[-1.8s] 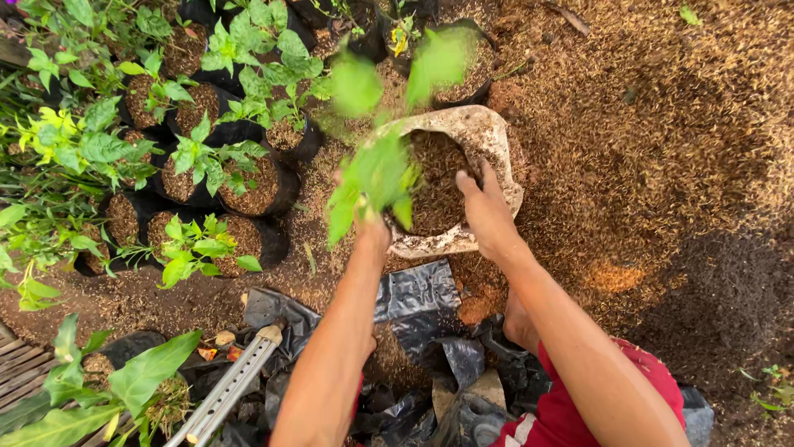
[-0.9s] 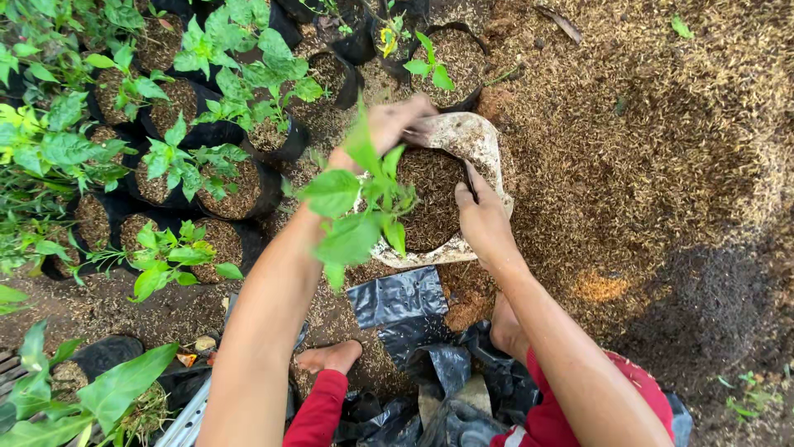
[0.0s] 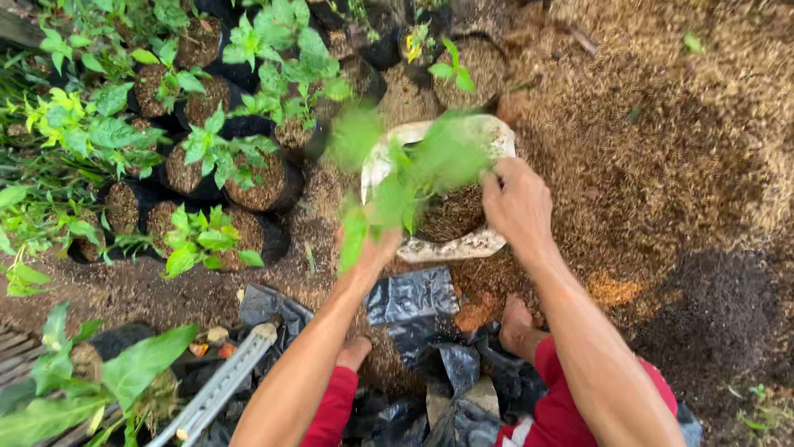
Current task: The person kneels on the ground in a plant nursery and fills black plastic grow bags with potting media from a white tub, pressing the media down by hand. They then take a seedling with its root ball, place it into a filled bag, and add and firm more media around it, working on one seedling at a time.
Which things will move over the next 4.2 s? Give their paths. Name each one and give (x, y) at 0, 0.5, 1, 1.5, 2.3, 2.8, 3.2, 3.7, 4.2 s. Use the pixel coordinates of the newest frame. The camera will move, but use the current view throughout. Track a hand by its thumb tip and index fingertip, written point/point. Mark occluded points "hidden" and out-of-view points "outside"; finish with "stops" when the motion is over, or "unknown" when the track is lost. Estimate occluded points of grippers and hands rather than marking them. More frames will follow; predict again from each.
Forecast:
left hand: (393, 204)/(393, 202) (392, 208)/(383, 200) (430, 246)/(434, 230) (439, 246)/(432, 252) (518, 296)/(511, 275) (579, 260)/(572, 221) (517, 263)/(515, 256) (393, 199)/(400, 193) (434, 203)/(424, 172)
right hand: (489, 168)/(492, 175) (471, 189)/(495, 192) (468, 201)/(478, 208) (467, 200)/(476, 201) (489, 182)/(496, 193) (500, 178)/(506, 182) (474, 182)/(478, 166) (455, 182)/(453, 165) (457, 192)/(455, 155)

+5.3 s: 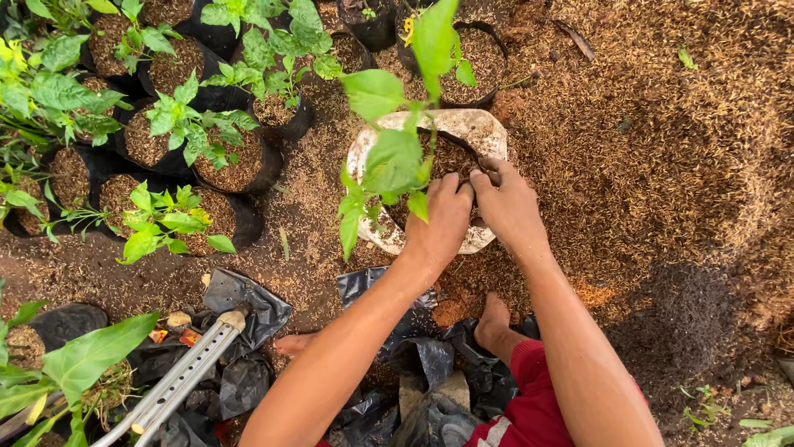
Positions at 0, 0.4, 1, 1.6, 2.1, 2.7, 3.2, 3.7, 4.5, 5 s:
left hand: (458, 208)/(463, 194) (457, 215)/(462, 203) (463, 194)/(465, 185) (445, 218)/(457, 209) (459, 211)/(461, 201) (406, 231)/(408, 222) (387, 193)/(396, 168) (400, 244)/(392, 215) (386, 185)/(387, 169) (417, 139)/(421, 126)
right hand: (476, 171)/(481, 163) (479, 175)/(490, 179) (495, 162)/(496, 177) (479, 189)/(480, 194) (485, 184)/(483, 189) (466, 180)/(489, 160) (443, 188)/(441, 158) (459, 191)/(441, 159) stops

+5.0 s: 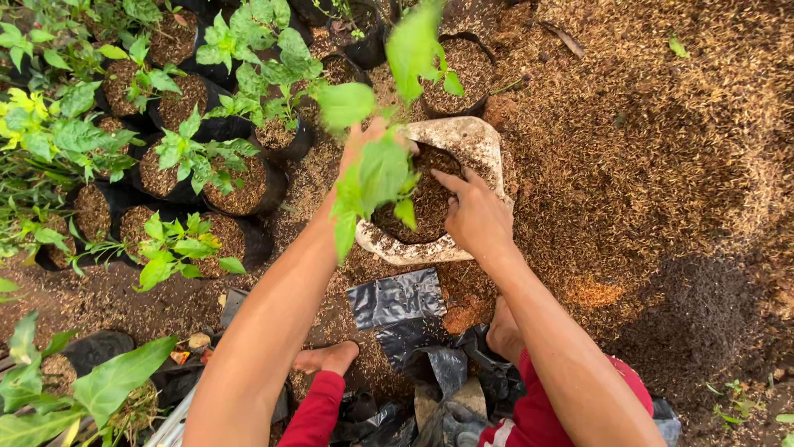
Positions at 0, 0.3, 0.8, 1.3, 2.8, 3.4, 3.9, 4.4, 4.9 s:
left hand: (409, 150)/(412, 137) (427, 148)/(435, 139) (388, 167)/(389, 154) (395, 245)/(381, 216) (411, 240)/(413, 208) (443, 227)/(452, 217) (453, 202)/(454, 178) (406, 230)/(405, 230) (407, 180)/(414, 160)
right hand: (455, 203)/(437, 170) (457, 198)/(450, 165) (448, 195)/(449, 163) (450, 203)/(447, 168) (452, 203)/(450, 167) (466, 191)/(457, 166) (485, 165)/(497, 148) (442, 208)/(444, 184) (440, 198)/(444, 169)

